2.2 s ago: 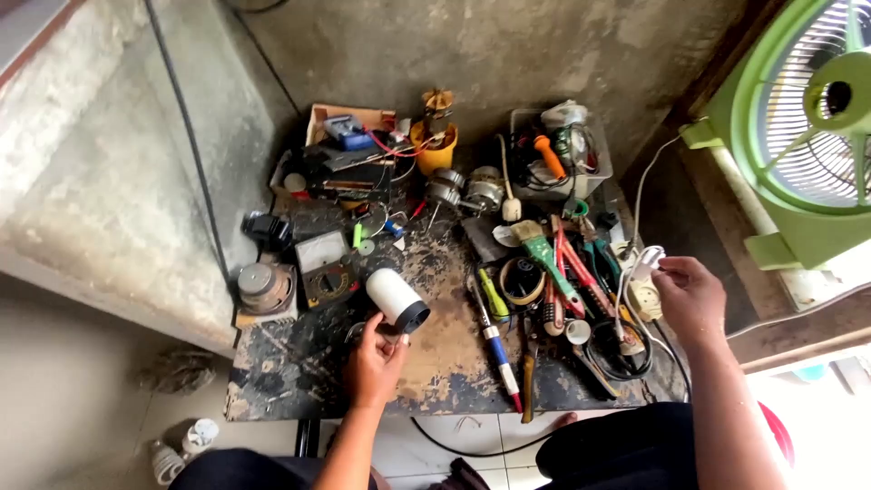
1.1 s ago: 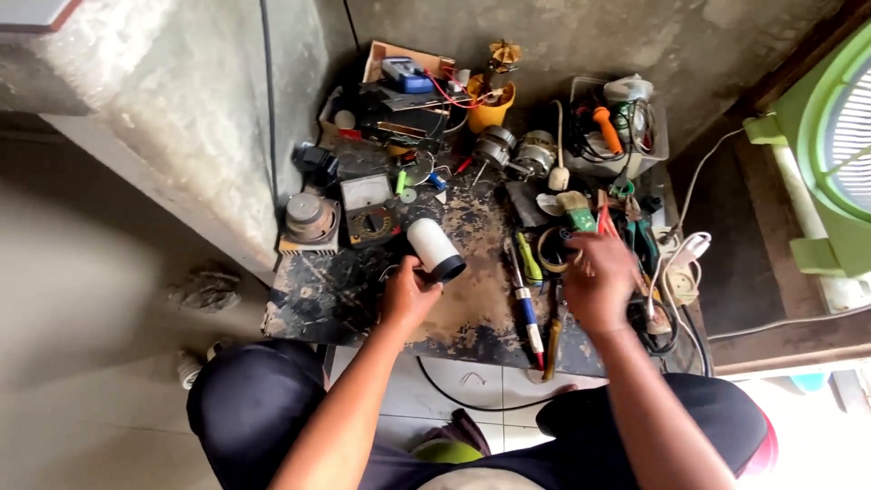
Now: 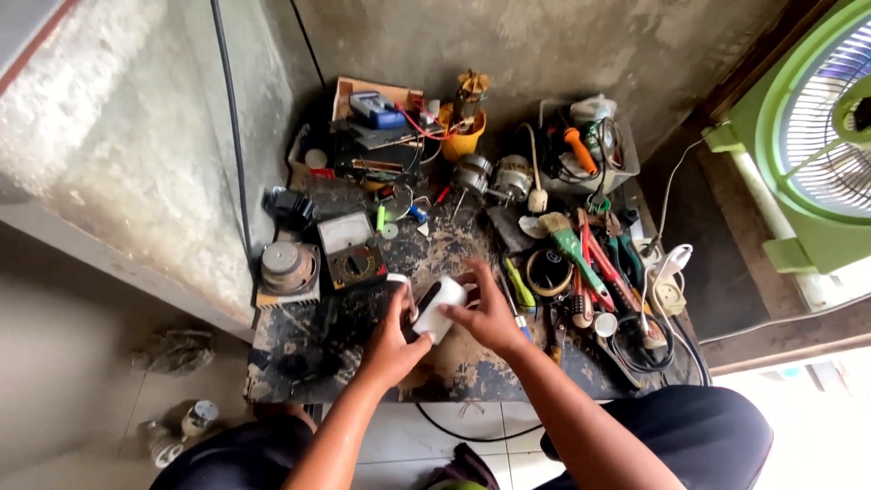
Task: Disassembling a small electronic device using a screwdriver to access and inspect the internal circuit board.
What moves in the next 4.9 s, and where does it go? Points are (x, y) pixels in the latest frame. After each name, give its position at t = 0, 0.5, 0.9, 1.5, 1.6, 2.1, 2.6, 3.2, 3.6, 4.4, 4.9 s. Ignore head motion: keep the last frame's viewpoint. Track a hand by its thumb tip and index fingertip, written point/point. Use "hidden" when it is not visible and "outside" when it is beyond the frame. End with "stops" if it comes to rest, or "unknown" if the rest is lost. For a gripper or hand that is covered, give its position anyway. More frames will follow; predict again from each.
white and black cylindrical device with spout: (435, 309) (436, 307) (422, 298) (422, 294) (422, 295) (423, 294) stops
screwdriver with red and white striped handle: (581, 297) (581, 297) (581, 297) (581, 297) (581, 297) (581, 297) (581, 297) (579, 275) (607, 261) hidden hidden
left hand: (433, 339)/(408, 288) (441, 337)/(418, 297) (424, 323)/(400, 295) (421, 319)/(404, 295) (422, 318)/(405, 294) (425, 318)/(404, 295) (427, 322)/(402, 294) (431, 331)/(400, 298) (431, 331)/(399, 298) (429, 332)/(394, 300) (431, 330)/(405, 298)
right hand: (437, 310)/(463, 261) (448, 304)/(465, 266) (459, 237)/(456, 230) (444, 212)/(439, 205) (445, 213)/(440, 207) (430, 238)/(427, 212) (582, 311)/(587, 286) (536, 316)/(533, 305) (583, 302)/(577, 300) (589, 300)/(596, 286) (589, 291)/(596, 281)

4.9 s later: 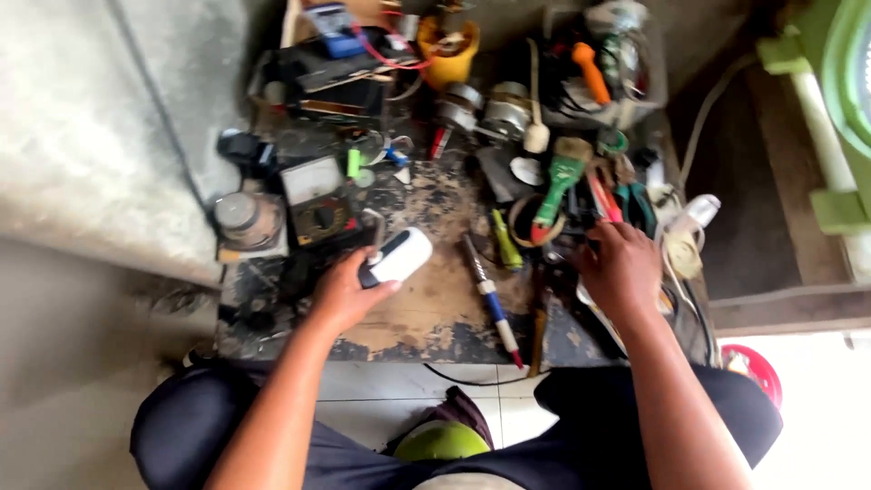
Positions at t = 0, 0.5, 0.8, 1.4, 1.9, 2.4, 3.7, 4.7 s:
black box stacked with boards and a blue meter: (336, 65) (336, 65) (336, 65) (346, 70) (348, 4) (362, 20) (357, 75) (357, 75)
coiled beige cable: hidden hidden hidden hidden hidden hidden (603, 100) (583, 91)
left hand: (398, 290)/(373, 255) (391, 280)/(374, 248) (390, 281)/(377, 251) (387, 277)/(374, 246) (390, 279)/(376, 244) (391, 277)/(379, 246) (391, 271)/(378, 249) (394, 270)/(376, 249)
right hand: (581, 249)/(590, 238) (587, 242)/(590, 221) (496, 199)/(491, 181) (392, 89)/(408, 98) (406, 5)/(407, 12) (395, 26)/(411, 15) (669, 106)/(664, 107) (582, 70)/(592, 47)

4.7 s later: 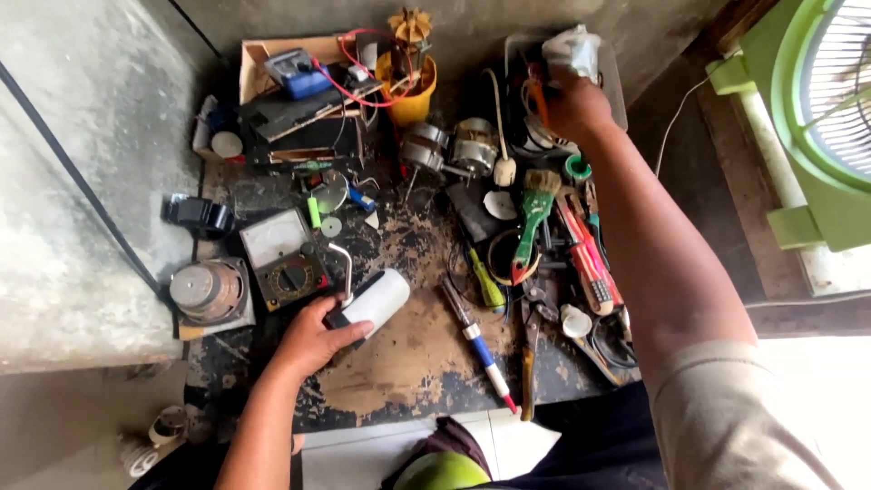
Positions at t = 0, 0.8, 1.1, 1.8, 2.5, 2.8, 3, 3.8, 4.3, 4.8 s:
white and black cylindrical device with spout: (372, 304) (373, 304) (369, 311) (334, 341) (306, 331) (317, 309) (323, 303) (332, 331) (347, 350) (358, 354)
lime green screwdriver: hidden (479, 267) (487, 276) (485, 280) (521, 273) (493, 309) (460, 341) (458, 350) (489, 311) (432, 347)
coiled beige cable: (542, 116) (569, 107) stops
left hand: (369, 325)/(346, 298) (376, 343)/(351, 300) (372, 345)/(345, 299) (366, 359)/(318, 302) (233, 305)/(284, 291) (246, 292)/(297, 280) (256, 286)/(300, 277) (314, 334)/(279, 280) (364, 368)/(326, 305) (369, 369)/(335, 309)
right hand: (540, 96)/(546, 71) (482, 301)/(508, 297) (498, 297)/(510, 281) (504, 282)/(505, 267) (524, 279)/(527, 263) (492, 315)/(494, 309) (462, 354)/(466, 341) (458, 367)/(457, 347) (493, 311)/(523, 284) (431, 350)/(458, 324)

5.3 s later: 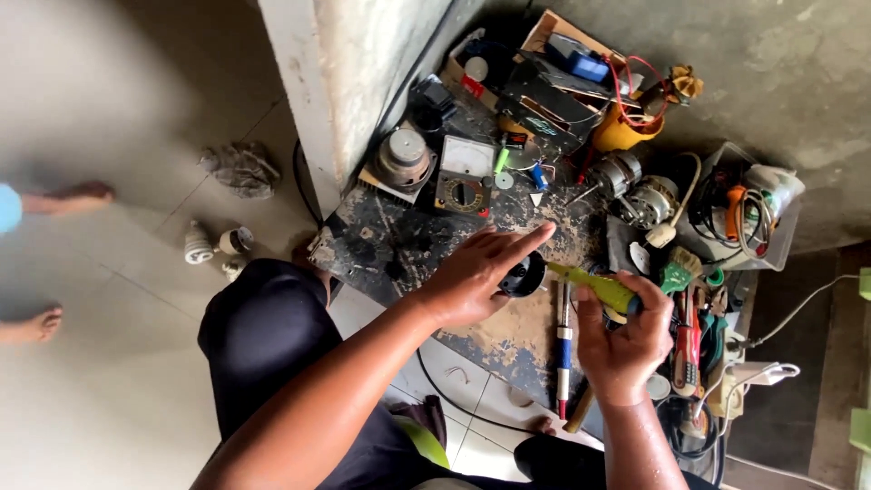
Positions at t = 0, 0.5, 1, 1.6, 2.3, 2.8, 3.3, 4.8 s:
lime green screwdriver: (593, 284) (593, 263) (563, 261) (568, 244) (559, 236) (559, 236) (561, 241) (568, 239)
left hand: (507, 292)/(549, 224) (518, 295)/(549, 224) (517, 301)/(544, 220) (513, 297)/(528, 208) stops
right hand: (591, 287)/(629, 279) (594, 271)/(608, 256) (605, 271)/(573, 275) (577, 241)/(570, 241) (559, 244)/(555, 219) (566, 244)/(551, 221) (575, 251)/(559, 222) (558, 229)/(569, 229)

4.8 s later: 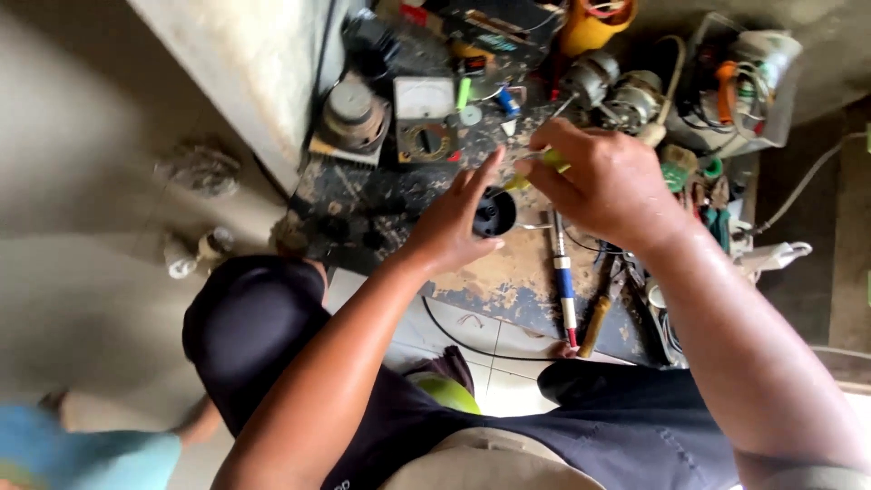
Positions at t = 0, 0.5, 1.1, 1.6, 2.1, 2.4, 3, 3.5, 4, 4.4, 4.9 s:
lime green screwdriver: (538, 167) (536, 171) (541, 166) (569, 163) (635, 189) (570, 230) (548, 236) (521, 243) (512, 250) (514, 252) hidden
left hand: (501, 240)/(498, 145) (511, 246)/(508, 146) (514, 240)/(503, 148) (507, 243)/(500, 152) (498, 248)/(502, 176) (498, 252)/(512, 190) (506, 252)/(513, 189) (498, 249)/(514, 187) (501, 254)/(515, 192) (501, 251)/(512, 190) (505, 252)/(510, 186)
right hand: (524, 159)/(536, 156) (524, 187)/(527, 153) (529, 173)/(536, 140) (578, 173)/(569, 142) (643, 188)/(669, 173) (571, 237)/(583, 207) (543, 241)/(550, 216) (510, 249)/(522, 231) (517, 255)/(516, 254) (507, 257)/(513, 246) (537, 238)/(512, 238)

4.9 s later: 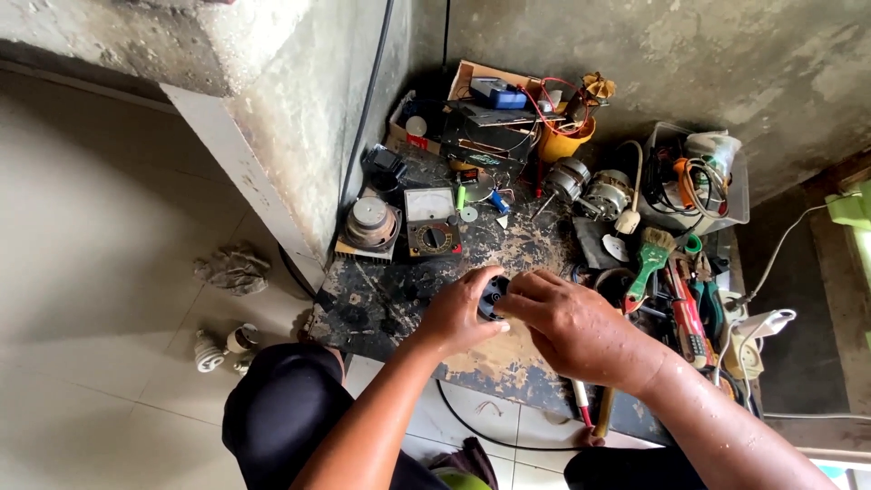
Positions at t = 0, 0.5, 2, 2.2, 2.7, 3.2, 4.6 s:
white and black cylindrical device with spout: (494, 297) (494, 297) (495, 289) (493, 281) (501, 277) (499, 271) (537, 308)
lime green screwdriver: hidden hidden (584, 299) (610, 288) (607, 283) (586, 276) (581, 292)
left hand: (505, 329)/(504, 271) (502, 327)/(500, 270) (500, 316)/(502, 260) (499, 308)/(497, 252) (515, 302)/(506, 248) (517, 291)/(495, 244) (511, 279)/(517, 281)
right hand: (525, 314)/(504, 315) (530, 314)/(500, 307) (588, 311)/(587, 292) (617, 298)/(621, 285) (614, 291)/(622, 279) (596, 291)/(601, 289) (539, 342)/(542, 296)

